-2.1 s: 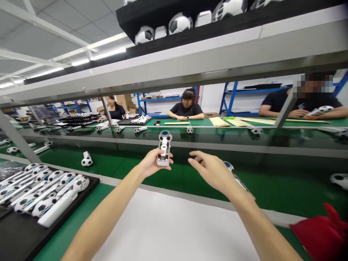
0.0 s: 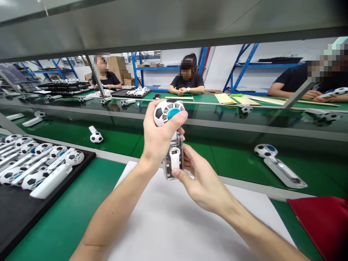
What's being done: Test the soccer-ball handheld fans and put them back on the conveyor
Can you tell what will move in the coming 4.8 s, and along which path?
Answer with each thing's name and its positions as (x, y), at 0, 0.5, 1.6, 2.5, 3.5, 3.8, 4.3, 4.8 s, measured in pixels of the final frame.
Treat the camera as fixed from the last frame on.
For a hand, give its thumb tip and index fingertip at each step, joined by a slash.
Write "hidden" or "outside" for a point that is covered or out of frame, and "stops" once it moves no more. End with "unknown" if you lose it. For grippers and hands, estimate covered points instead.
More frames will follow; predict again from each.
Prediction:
soccer-ball handheld fan: (172, 140) (169, 140) (171, 142) (176, 151) (173, 144) (173, 144) (188, 134) (208, 126)
soccer-ball handheld fan: (96, 135) (96, 135) (96, 135) (96, 135) (96, 135) (96, 135) (96, 135) (142, 145)
left hand: (188, 111)/(171, 106) (188, 106)/(168, 105) (180, 105)/(174, 112) (177, 107)/(190, 121) (177, 106)/(172, 111) (175, 105)/(172, 112) (156, 105)/(166, 111) (141, 135)/(136, 134)
right hand: (170, 167)/(167, 151) (170, 168)/(164, 142) (172, 162)/(164, 148) (183, 157)/(172, 143) (178, 166)/(170, 149) (178, 165)/(169, 146) (192, 158)/(185, 141) (211, 145)/(201, 133)

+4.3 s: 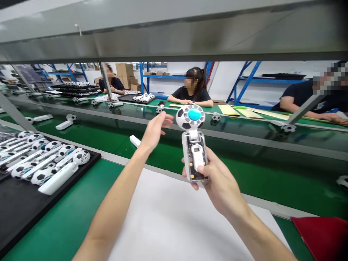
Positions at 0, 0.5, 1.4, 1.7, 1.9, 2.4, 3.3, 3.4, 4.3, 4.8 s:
soccer-ball handheld fan: (193, 144) (212, 138) (214, 138) (215, 140) (220, 140) (216, 140) (234, 136) (235, 135) (240, 135) (237, 136)
soccer-ball handheld fan: (136, 142) (146, 150) (161, 149) (163, 144) (165, 126) (152, 88) (176, 94) (178, 97) (181, 99) (179, 119)
left hand: (164, 114)/(172, 120) (145, 139)/(140, 138) (156, 151)/(157, 140) (164, 150)/(163, 146) (165, 130)/(166, 127) (163, 114)/(159, 93) (185, 130)/(184, 110) (187, 134)/(189, 112) (184, 125)/(193, 111) (174, 112)/(193, 126)
right hand: (196, 166)/(189, 150) (214, 156)/(205, 143) (222, 152)/(209, 144) (234, 142)/(210, 146) (241, 142)/(213, 148) (240, 143)/(213, 149) (234, 151)/(224, 143) (235, 151)/(224, 144) (240, 151)/(228, 141) (236, 151)/(227, 140)

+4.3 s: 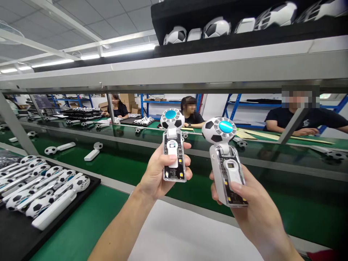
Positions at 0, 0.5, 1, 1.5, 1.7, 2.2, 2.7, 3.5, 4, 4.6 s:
soccer-ball handheld fan: (225, 162) (223, 163) (224, 161) (220, 163) (215, 178) (213, 172) (218, 172) stops
soccer-ball handheld fan: (173, 145) (173, 155) (159, 166) (107, 172) (114, 161) (134, 149) (158, 161) (173, 162) (174, 164) (176, 162)
left hand: (179, 155)/(185, 144) (171, 143)/(187, 155) (166, 144)/(167, 150) (135, 148)/(125, 158) (145, 145)/(140, 150) (157, 145)/(152, 149) (164, 145)/(163, 150) (176, 162)/(177, 159) (178, 167)/(176, 163) (180, 167)/(175, 157)
right hand: (227, 176)/(217, 166) (224, 176)/(217, 165) (227, 176)/(220, 164) (219, 180)/(218, 160) (213, 182)/(209, 169) (216, 188)/(203, 165) (222, 189)/(207, 163) (220, 188)/(209, 163) stops

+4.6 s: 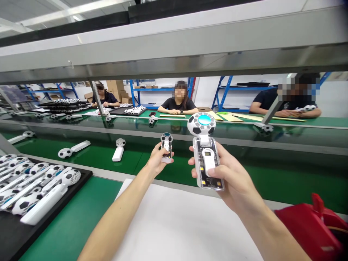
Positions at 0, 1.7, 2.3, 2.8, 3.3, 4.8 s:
soccer-ball handheld fan: (166, 147) (162, 159) (249, 170) stops
left hand: (170, 152)/(166, 143) (166, 164)/(164, 155) (178, 153)/(179, 147) (207, 174)/(196, 142) (207, 170)/(199, 143) (206, 170)/(206, 157)
right hand: (205, 168)/(197, 143) (207, 173)/(196, 143) (214, 175)/(199, 137) (213, 164)/(206, 134) (209, 166)/(211, 132) (220, 147)/(210, 144)

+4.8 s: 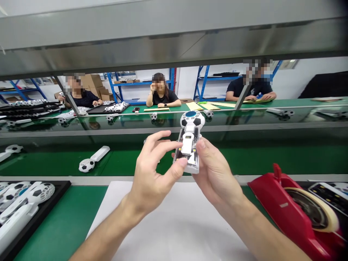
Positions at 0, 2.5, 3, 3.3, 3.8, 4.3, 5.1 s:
soccer-ball handheld fan: (190, 141) outside hidden hidden hidden hidden hidden
soccer-ball handheld fan: hidden hidden (195, 152) (187, 141) (202, 122) (236, 110) (225, 116)
soccer-ball handheld fan: (94, 159) (94, 159) (94, 159) (94, 159) (138, 164) (136, 155) (156, 130)
left hand: (185, 160)/(184, 147) outside unknown

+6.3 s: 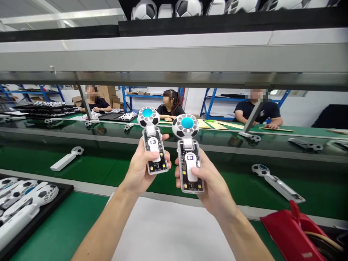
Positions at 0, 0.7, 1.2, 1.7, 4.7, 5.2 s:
soccer-ball handheld fan: (189, 153) (193, 152) (196, 150) (196, 150) (202, 173) (204, 177)
soccer-ball handheld fan: (153, 140) (158, 144) (162, 145) (164, 147) (151, 172) (151, 172)
soccer-ball handheld fan: (67, 158) (67, 158) (67, 158) (67, 158) (116, 161) (131, 150)
left hand: (161, 152)/(161, 135) (167, 158)/(170, 141) (172, 161)/(172, 144) (173, 160)/(176, 146) (120, 165)/(114, 160) (133, 148)/(137, 150)
right hand: (188, 163)/(184, 148) (190, 164)/(189, 139) (194, 162)/(192, 139) (195, 161)/(192, 139) (194, 166)/(199, 169) (202, 174)/(204, 172)

